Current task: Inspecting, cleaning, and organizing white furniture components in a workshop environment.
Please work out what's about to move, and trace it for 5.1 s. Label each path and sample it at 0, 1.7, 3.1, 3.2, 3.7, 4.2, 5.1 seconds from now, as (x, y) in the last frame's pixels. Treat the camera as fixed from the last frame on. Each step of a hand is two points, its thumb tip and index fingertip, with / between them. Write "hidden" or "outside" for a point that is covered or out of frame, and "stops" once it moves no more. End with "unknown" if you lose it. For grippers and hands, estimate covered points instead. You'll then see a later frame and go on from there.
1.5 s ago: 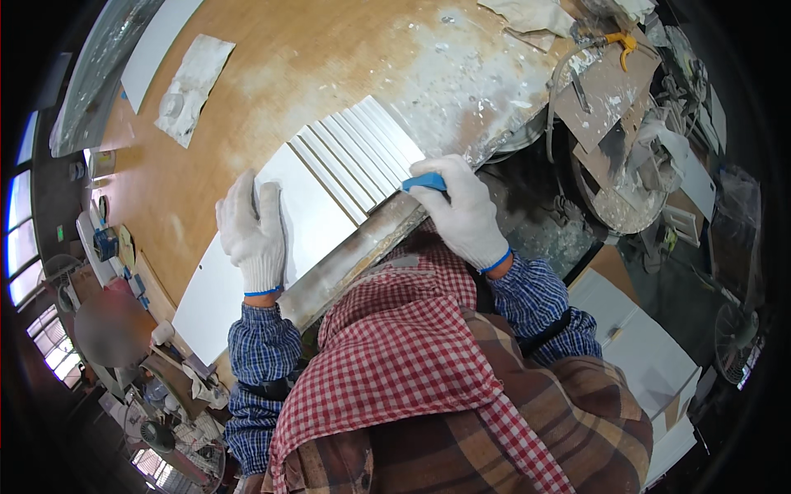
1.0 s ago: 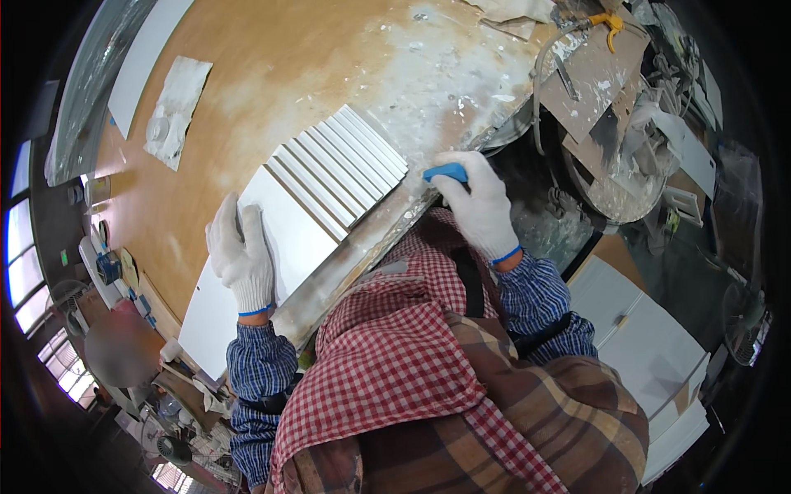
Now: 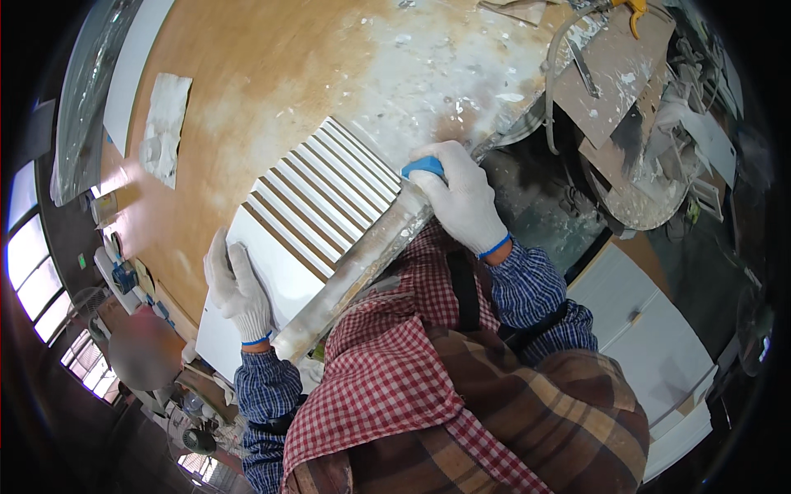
blue hand scraper: (423, 168) (382, 257) (250, 94) (260, 104) (261, 117) (277, 144) (338, 77)
right hand: (418, 174)/(421, 161) (385, 260)/(378, 239) (262, 108)/(263, 90) (270, 116)/(271, 97) (269, 129)/(266, 119) (280, 147)/(277, 134) (345, 89)/(345, 75)

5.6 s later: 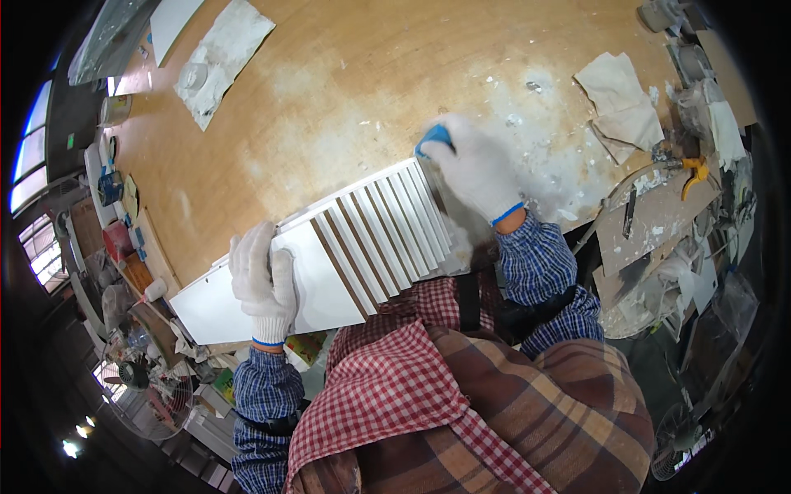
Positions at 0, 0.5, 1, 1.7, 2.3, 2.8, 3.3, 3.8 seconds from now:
blue hand scraper: (434, 138) (461, 147) (657, 182) (650, 194) (650, 194) (650, 194) (654, 179) (428, 218)
stack of long white boards: (313, 264) (313, 264) (313, 264) (313, 264) (312, 243) (314, 232) (294, 263) (294, 263)
left hand: (277, 253)/(268, 227) (278, 247)/(269, 225) (282, 241)/(273, 221) (226, 268)/(207, 251) (185, 293)/(205, 272) (159, 303)/(160, 286) (324, 256)/(293, 218) (343, 239)/(315, 209)
right hand: (429, 144)/(432, 131) (460, 150)/(459, 131) (658, 191)/(658, 185) (682, 202)/(690, 199) (494, 165)/(496, 159) (621, 200)/(618, 191) (648, 189)/(665, 185) (454, 192)/(456, 169)

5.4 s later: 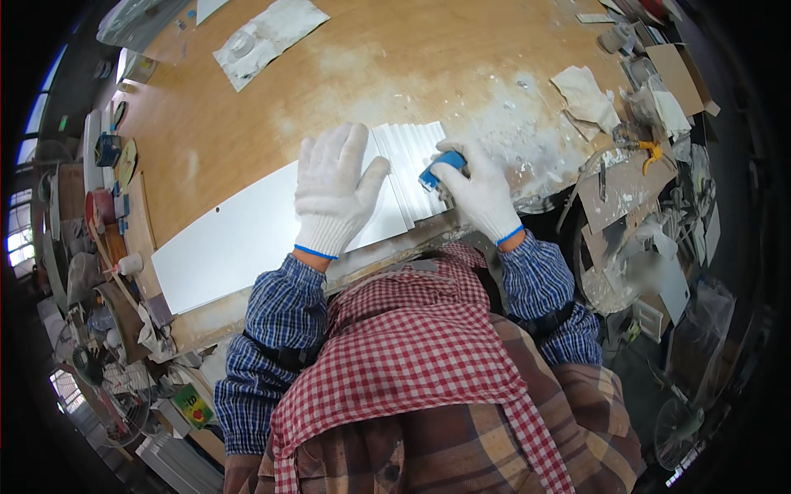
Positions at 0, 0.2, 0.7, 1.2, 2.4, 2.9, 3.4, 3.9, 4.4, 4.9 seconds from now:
blue hand scraper: (441, 168) (431, 146) (429, 145) (448, 157) (528, 210) (540, 203) (543, 164) (433, 118) (483, 114) (614, 201)
right hand: (438, 172)/(442, 151) (425, 144)/(429, 127) (424, 148)/(426, 130) (442, 158)/(442, 145) (529, 207)/(525, 194) (547, 200)/(543, 188) (547, 172)/(545, 159) (435, 115)/(428, 111) (496, 119)/(490, 107) (617, 210)/(619, 207)

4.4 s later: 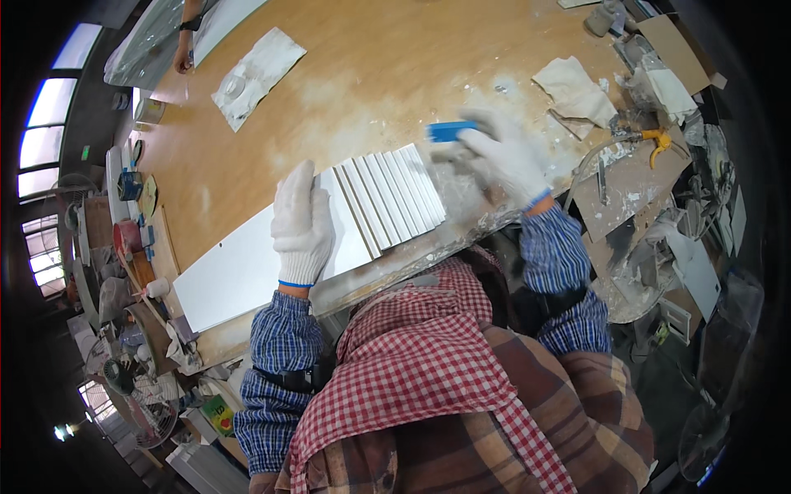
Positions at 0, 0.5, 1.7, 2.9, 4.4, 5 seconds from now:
blue hand scraper: (451, 131) (619, 201) stops
stack of long white boards: (315, 237) (315, 237) (295, 244) (309, 233) stops
cream wiping cloth: (575, 94) (575, 94) (575, 94) (557, 81) (349, 52) (195, 146)
left hand: (315, 192)/(307, 166) (314, 191)/(308, 167) (186, 304)/(206, 291) (199, 308)/(208, 299) (271, 20)/outside (193, 63)/(183, 92)
right hand: (469, 134)/(465, 121) (625, 212)/(628, 207) (441, 158)/(450, 161) (569, 113)/(565, 93) outside (215, 132)/(258, 67)

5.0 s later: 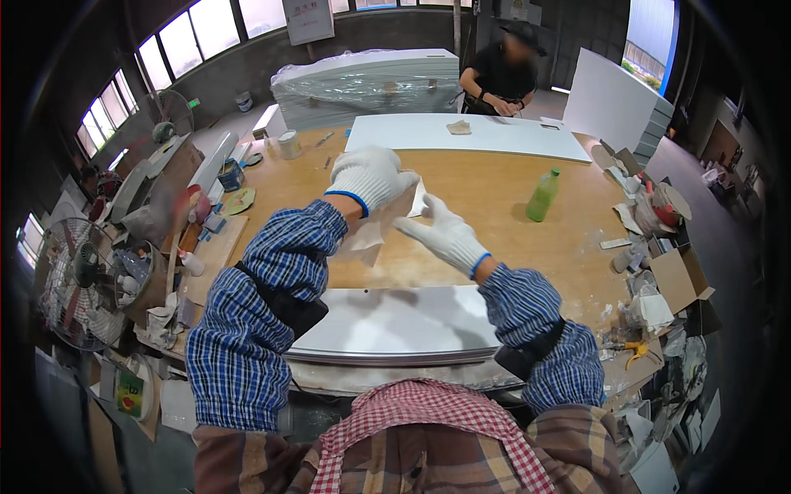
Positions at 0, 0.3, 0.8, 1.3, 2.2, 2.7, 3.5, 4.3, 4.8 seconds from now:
cream wiping cloth: (377, 220) (363, 233) (341, 193) (338, 229) (336, 255) (344, 234) (372, 247) (362, 255) (358, 250)
left hand: (414, 176)/(386, 181) (375, 191)/(351, 190) (308, 143)/(324, 150) (281, 194)/(299, 188) (276, 210)/(285, 203) (294, 216)/(294, 217) (294, 213)/(298, 206) (352, 219)/(361, 224) (323, 204)/(337, 203)
right hand: (397, 224)/(427, 206) (412, 203)/(425, 178) (384, 250)/(382, 275) (417, 196)/(397, 198) (406, 216)/(379, 230) (414, 222)/(410, 215) (439, 192)/(437, 192) (442, 200)/(438, 202) (441, 233)/(389, 227)

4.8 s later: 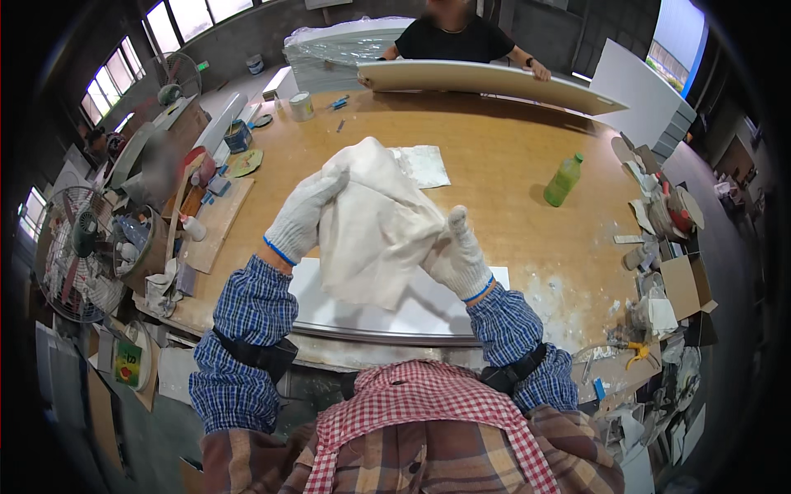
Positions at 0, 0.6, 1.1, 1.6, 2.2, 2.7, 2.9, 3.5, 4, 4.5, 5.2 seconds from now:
cream wiping cloth: (377, 222) (369, 244) (400, 264) (396, 263) (407, 315) (365, 281) (393, 270) (314, 297) (528, 302) (424, 283) (302, 282)
left hand: (340, 169)/(354, 169) (330, 186)/(339, 190) (342, 239)/(348, 241) (335, 248)/(348, 249) (396, 311)/(395, 296) (341, 287)/(341, 243) (308, 283)/(302, 243) (276, 288)/(274, 267) (267, 286)/(265, 267) (284, 327)/(270, 280) (252, 296)/(258, 267)
right hand: (468, 211)/(409, 198) (472, 208)/(399, 208) (449, 231)/(445, 226) (444, 226)/(426, 228) (433, 246)/(416, 241) (405, 273)/(386, 259) (401, 287)/(403, 262) (297, 313)/(295, 289) (515, 286)/(527, 268) (403, 295)/(404, 265) (315, 268)/(312, 263)

